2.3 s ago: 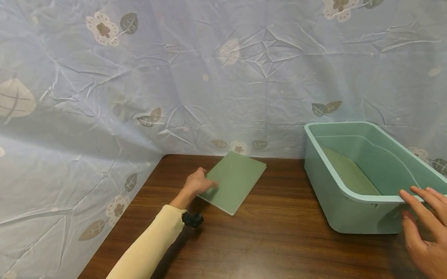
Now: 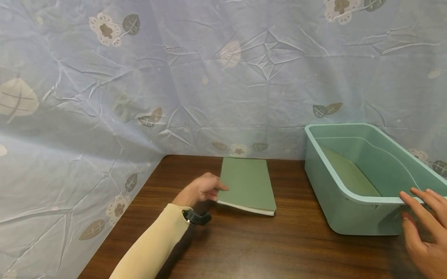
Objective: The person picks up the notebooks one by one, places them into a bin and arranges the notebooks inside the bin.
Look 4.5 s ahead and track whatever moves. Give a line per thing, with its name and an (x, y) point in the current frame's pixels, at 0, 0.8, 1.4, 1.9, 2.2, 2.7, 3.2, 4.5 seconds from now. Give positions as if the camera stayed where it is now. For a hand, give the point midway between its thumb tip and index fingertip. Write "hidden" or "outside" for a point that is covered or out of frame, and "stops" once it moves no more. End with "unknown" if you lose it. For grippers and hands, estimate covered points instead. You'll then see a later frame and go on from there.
green notebook: (246, 184) (254, 183) (265, 167) (278, 144) (286, 134) (292, 128) (294, 129) (316, 132)
left hand: (219, 187) (227, 178) (236, 164) (243, 143) (250, 134) (255, 128) (257, 129) (281, 132)

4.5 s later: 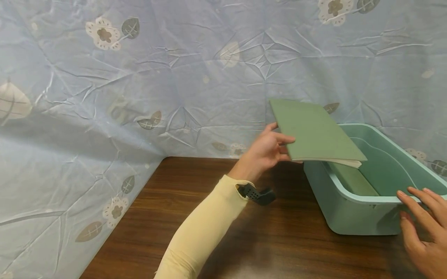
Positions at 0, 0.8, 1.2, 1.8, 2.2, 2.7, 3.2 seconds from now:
green notebook: (314, 130) (332, 134) (342, 133) (355, 134) (356, 142) (351, 170) (351, 170)
left hand: (280, 131) (297, 133) (305, 133) (315, 133) (313, 128) (303, 112) (304, 119)

